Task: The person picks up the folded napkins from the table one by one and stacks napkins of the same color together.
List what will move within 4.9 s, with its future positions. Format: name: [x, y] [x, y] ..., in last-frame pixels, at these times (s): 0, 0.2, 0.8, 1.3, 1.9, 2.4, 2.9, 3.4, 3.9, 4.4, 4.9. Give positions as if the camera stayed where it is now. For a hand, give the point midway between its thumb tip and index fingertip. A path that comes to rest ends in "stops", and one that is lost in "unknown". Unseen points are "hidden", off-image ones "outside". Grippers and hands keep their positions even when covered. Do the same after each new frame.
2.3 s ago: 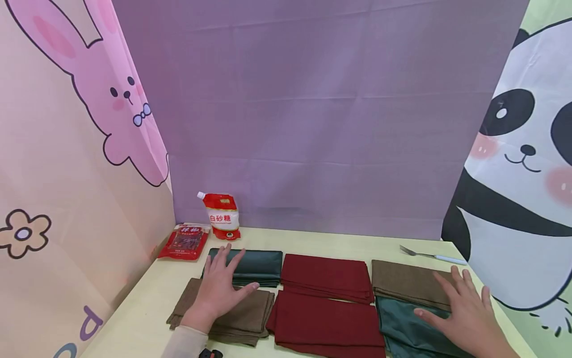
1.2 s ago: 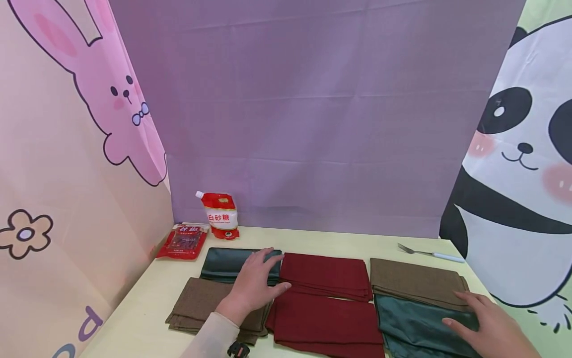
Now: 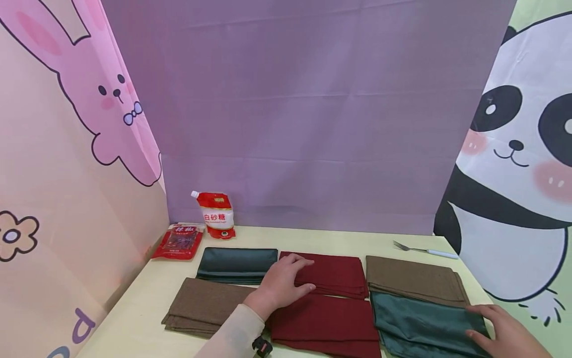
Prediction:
dark green satin napkin: [429, 326] [429, 326] [429, 326] [432, 327] [437, 328] [441, 330] [443, 333] [445, 333] [446, 331] [443, 321] [435, 303]
left hand: [323, 270] [328, 272] [345, 281] [358, 286] [376, 294] [392, 296] [394, 306] [396, 304] [398, 301] [397, 294] [387, 279]
right hand: [470, 321] [470, 320] [470, 313] [471, 322] [479, 315] [481, 314] [482, 313] [489, 313] [495, 307] [499, 300] [493, 288]

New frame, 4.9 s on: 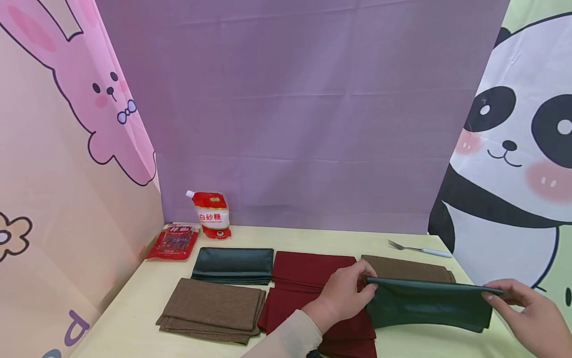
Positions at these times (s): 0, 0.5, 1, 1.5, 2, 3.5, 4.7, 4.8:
dark green satin napkin: [429, 304] [412, 289] [397, 282] [372, 274] [342, 263] [282, 250] [254, 253] [252, 253]
left hand: [382, 279] [367, 265] [352, 255] [331, 247] [307, 236] [253, 222] [228, 223] [226, 223]
right hand: [486, 287] [469, 277] [453, 267] [427, 259] [399, 250] [338, 237] [310, 235] [307, 235]

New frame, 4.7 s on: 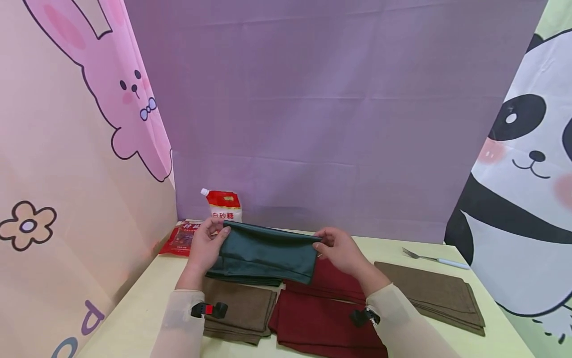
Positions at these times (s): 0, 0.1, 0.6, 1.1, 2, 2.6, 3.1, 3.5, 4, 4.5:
dark green satin napkin: [266, 254] [264, 254] [255, 254] [251, 257] [246, 261] stops
left hand: [241, 222] [239, 222] [230, 224] [227, 227] [221, 233] [221, 237] [226, 237] [226, 238] [227, 241] [228, 244]
right hand: [323, 239] [321, 239] [309, 239] [303, 243] [299, 249] [294, 249] stops

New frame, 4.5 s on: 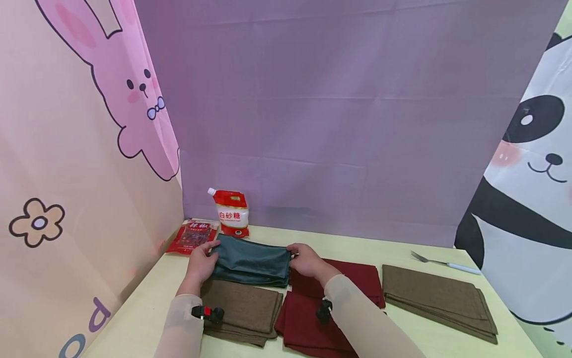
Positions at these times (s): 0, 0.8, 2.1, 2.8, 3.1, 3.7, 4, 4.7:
left hand: [234, 244] [235, 245] [234, 244] [248, 234] [259, 239] [283, 260] [288, 265] [293, 275]
right hand: [299, 253] [299, 253] [300, 252] [313, 251] [323, 256] [351, 277] [364, 285] [381, 303]

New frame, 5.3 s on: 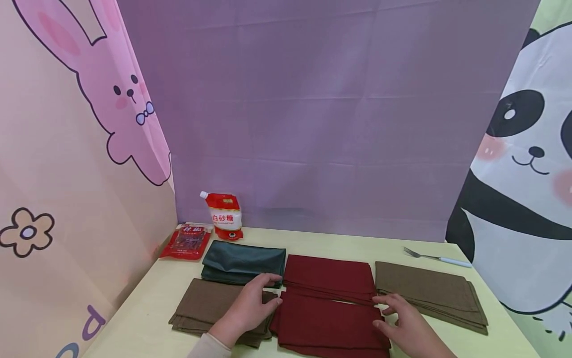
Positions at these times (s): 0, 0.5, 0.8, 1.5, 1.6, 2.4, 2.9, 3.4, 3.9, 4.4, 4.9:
left hand: [294, 284] [298, 290] [300, 297] [300, 300] [300, 301] [301, 302] [303, 303] [302, 304] [301, 305] [300, 303] [300, 300]
right hand: [378, 306] [379, 311] [379, 311] [381, 314] [382, 314] [381, 318] [381, 317] [383, 322] [384, 324] [385, 325] [386, 319]

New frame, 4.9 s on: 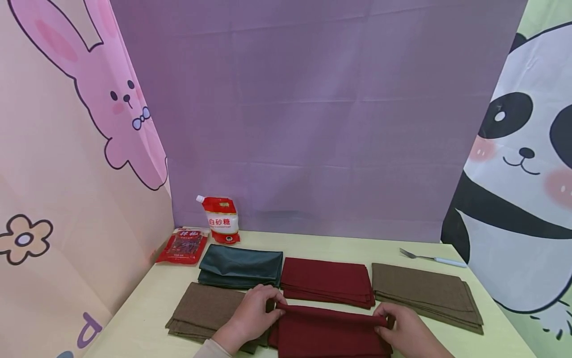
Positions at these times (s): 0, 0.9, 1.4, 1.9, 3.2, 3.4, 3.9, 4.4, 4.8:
dark red napkin: [331, 332] [332, 326] [332, 318] [331, 303] [327, 264] [326, 262] [326, 264] [328, 268] [330, 270]
left hand: [297, 302] [297, 294] [297, 286] [292, 271] [286, 233] [286, 231] [288, 231] [290, 240] [296, 244]
right hand: [383, 320] [384, 311] [387, 306] [390, 292] [385, 251] [386, 249] [388, 251] [387, 253] [384, 254]

